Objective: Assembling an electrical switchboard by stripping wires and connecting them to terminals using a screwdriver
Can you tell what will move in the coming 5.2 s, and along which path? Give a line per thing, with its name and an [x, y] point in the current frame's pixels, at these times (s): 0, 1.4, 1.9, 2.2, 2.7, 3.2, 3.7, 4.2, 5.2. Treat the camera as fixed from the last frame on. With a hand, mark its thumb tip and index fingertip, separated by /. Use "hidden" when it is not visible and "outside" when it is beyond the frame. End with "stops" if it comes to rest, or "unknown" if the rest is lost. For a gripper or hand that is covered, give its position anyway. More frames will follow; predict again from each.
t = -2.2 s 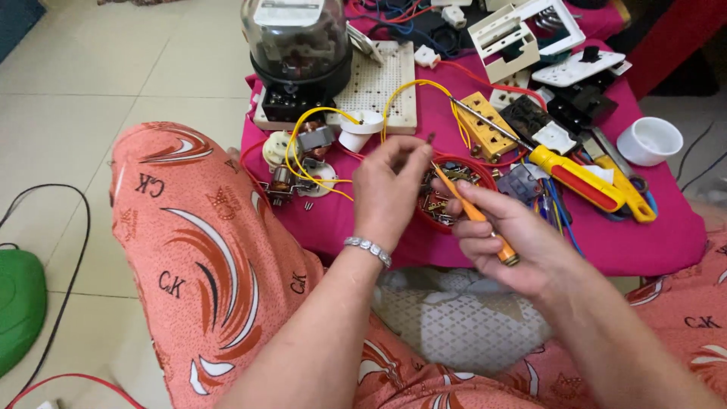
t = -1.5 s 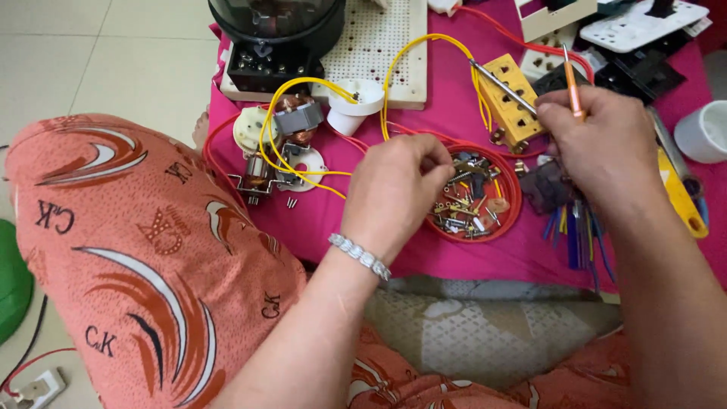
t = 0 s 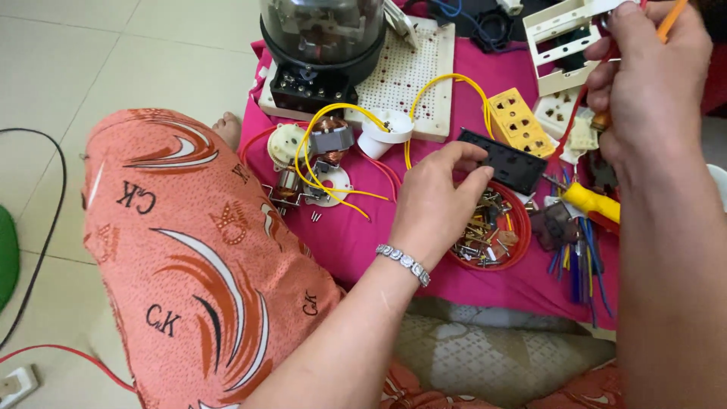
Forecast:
small orange tester screwdriver: [668, 25] [670, 194] [629, 225] [596, 241] [544, 246] [524, 247] [524, 217] [493, 243] [497, 248]
white plug with red wires: [611, 7] [464, 222] [492, 226] [501, 223] [492, 216] [504, 233] [505, 226] [471, 208] [490, 206]
black rectangular socket plate: [502, 161] [515, 186] stops
left hand: [481, 175]/[479, 159] [464, 197]/[463, 197] [465, 197]/[477, 198] [466, 192]/[478, 197] [472, 193]/[455, 163] [477, 203]/[482, 188] [489, 204]/[481, 187] [447, 177]/[451, 194] [472, 192]/[462, 186]
right hand: [631, 13]/[631, 14] [629, 197]/[653, 183] [617, 250]/[629, 199] [584, 273]/[589, 221] [548, 277]/[548, 242] [528, 272]/[519, 239] [528, 246]/[525, 205] [503, 268]/[497, 233] [512, 253]/[489, 242]

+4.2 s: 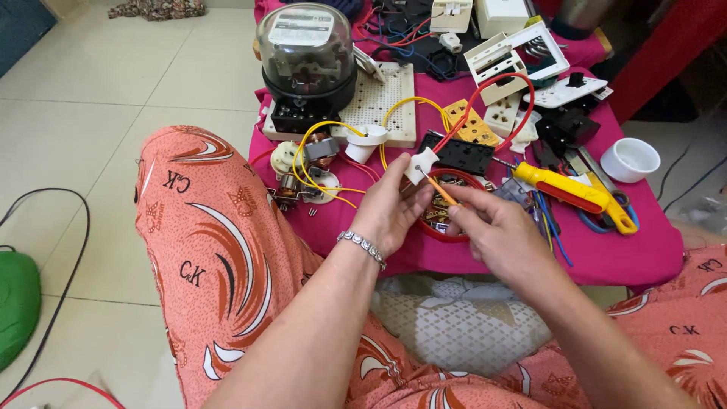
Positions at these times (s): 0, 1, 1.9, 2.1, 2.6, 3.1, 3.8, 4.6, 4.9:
small orange tester screwdriver: [446, 197] [459, 194] [465, 188] [462, 191] [456, 187] [474, 207] [459, 196] [523, 168] [544, 128]
white plug with red wires: [421, 166] [433, 161] [434, 171] [434, 171] [432, 174] [432, 163] [427, 166] [403, 161] [401, 163]
left hand: [405, 153]/[415, 171] [425, 160]/[421, 162] [428, 176]/[424, 173] [428, 175]/[424, 174] [427, 179]/[423, 178] [425, 167]/[422, 167] [421, 166]/[417, 169] [403, 163]/[393, 168] [395, 165]/[396, 166]
right hand: [455, 213]/[449, 190] [459, 199]/[445, 198] [456, 216]/[443, 190] [453, 213]/[444, 192] [457, 217]/[441, 194] [462, 199]/[445, 198] [457, 214]/[449, 196] [521, 191]/[515, 166] [551, 142]/[544, 123]

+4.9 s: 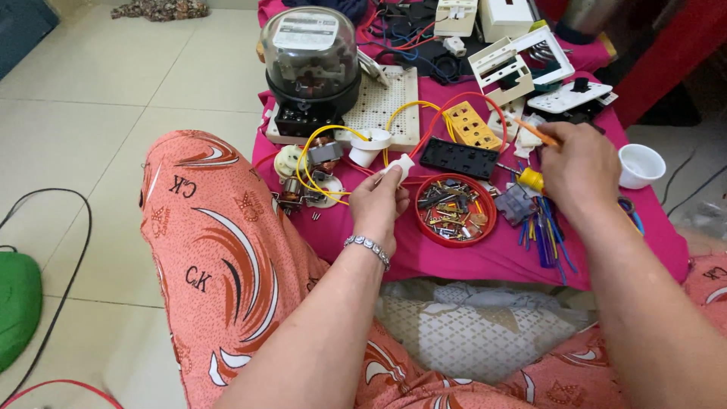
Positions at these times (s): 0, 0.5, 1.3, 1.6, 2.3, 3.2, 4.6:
small orange tester screwdriver: [545, 137] [550, 148] [561, 173] stops
large yellow and red screwdriver: [534, 180] [534, 180] [566, 171] [529, 230] [508, 261] [507, 259] [497, 256]
white plug with red wires: [400, 167] [400, 170] [402, 166] [403, 159] [407, 154] [411, 139] [407, 138]
left hand: [394, 170]/[395, 171] [397, 174]/[394, 174] [396, 169]/[394, 170] [393, 162]/[398, 162] [398, 161]/[400, 156] [404, 151]/[403, 135] [392, 141]/[400, 141]
right hand: [551, 147]/[543, 128] [561, 164]/[558, 149] [568, 185]/[576, 166] [544, 226]/[523, 205] [509, 278]/[499, 248] [532, 249]/[481, 248] [527, 257]/[485, 263]

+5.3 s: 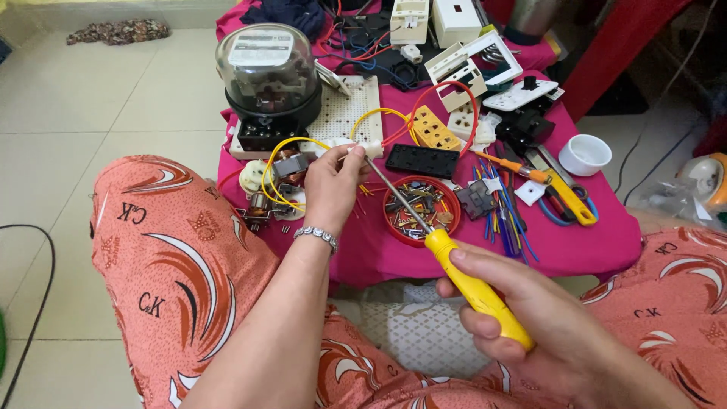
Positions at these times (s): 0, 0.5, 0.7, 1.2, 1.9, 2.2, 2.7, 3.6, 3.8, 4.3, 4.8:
large yellow and red screwdriver: [450, 254] [455, 254] [457, 261] [461, 290] [476, 288] [486, 283] [485, 296] [499, 285] [507, 294] [519, 294] [520, 295]
white plug with red wires: [369, 150] [369, 154] [368, 157] [379, 164] [386, 169] [386, 170] [389, 171] [394, 173] [401, 173] [403, 171] [412, 189]
left hand: [359, 151]/[363, 153] [363, 158]/[359, 154] [363, 161]/[358, 157] [380, 166]/[371, 165] [385, 174]/[378, 172] [387, 177]/[382, 170] [390, 177]/[385, 171] [398, 184]/[391, 174] [400, 183]/[396, 176] [401, 187]/[398, 173] [407, 206]/[408, 187]
right hand: [463, 256]/[432, 246] [452, 272]/[461, 232] [468, 259]/[453, 264] [454, 263]/[440, 278] [447, 259]/[445, 260] [448, 244]/[445, 239] [440, 242]/[441, 246] [438, 238]/[442, 227] [441, 214]/[430, 229] [450, 220]/[450, 221] [463, 233]/[461, 236]

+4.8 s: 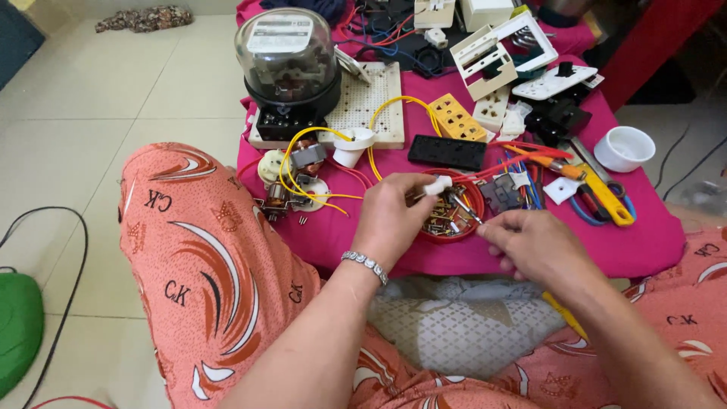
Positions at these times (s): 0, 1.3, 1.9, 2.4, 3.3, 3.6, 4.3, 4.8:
large yellow and red screwdriver: [549, 298] [530, 316] [523, 338] [524, 338] [523, 339] [523, 339] [531, 330] [522, 342]
white plug with red wires: [437, 185] [442, 186] [445, 191] [446, 191] [439, 190] [435, 186] [431, 182] [411, 161]
left hand: [431, 202]/[433, 183] [437, 200]/[431, 190] [437, 204]/[435, 195] [438, 203]/[435, 194] [431, 205]/[433, 184] [428, 196]/[430, 181] [423, 187]/[424, 176] [391, 162]/[403, 162]
right hand: [489, 232]/[487, 234] [467, 246]/[470, 244] [466, 233]/[458, 248] [462, 235]/[459, 242] [455, 236]/[464, 237] [456, 236]/[464, 225] [455, 212]/[449, 212] [466, 274]/[468, 291]

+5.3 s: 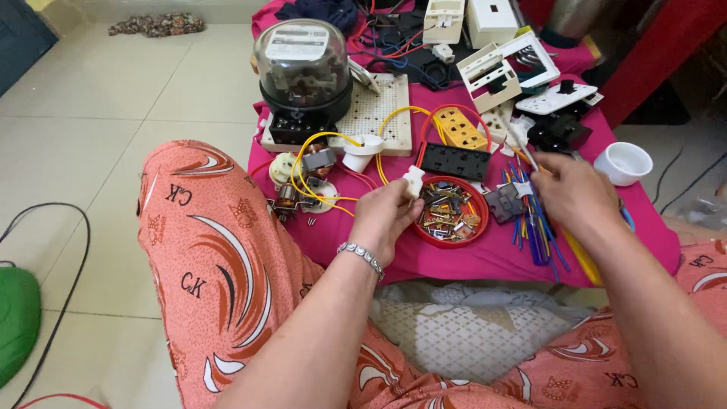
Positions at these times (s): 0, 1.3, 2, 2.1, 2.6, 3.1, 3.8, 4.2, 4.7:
small orange tester screwdriver: hidden [455, 191] [450, 204] [447, 201] [452, 203] [480, 220] [509, 183] [489, 165] [479, 168]
large yellow and red screwdriver: [561, 227] [543, 193] stops
white plug with red wires: [413, 181] [412, 173] [433, 178] [433, 180] [441, 182] [467, 201] [450, 188] [445, 178] [455, 176]
left hand: [402, 184]/[411, 189] [397, 174]/[407, 178] [437, 184]/[427, 181] [436, 185]/[428, 183] [438, 189]/[433, 187] [460, 207]/[457, 210] [441, 194]/[448, 191] [454, 192]/[440, 169] [447, 190]/[439, 176]
right hand: [539, 175]/[537, 159] [474, 209]/[466, 190] [460, 218]/[448, 201] [459, 220]/[446, 203] [459, 213]/[445, 199] [495, 229]/[476, 213] [520, 199]/[507, 172] [461, 171]/[464, 176] [448, 178]/[459, 189]

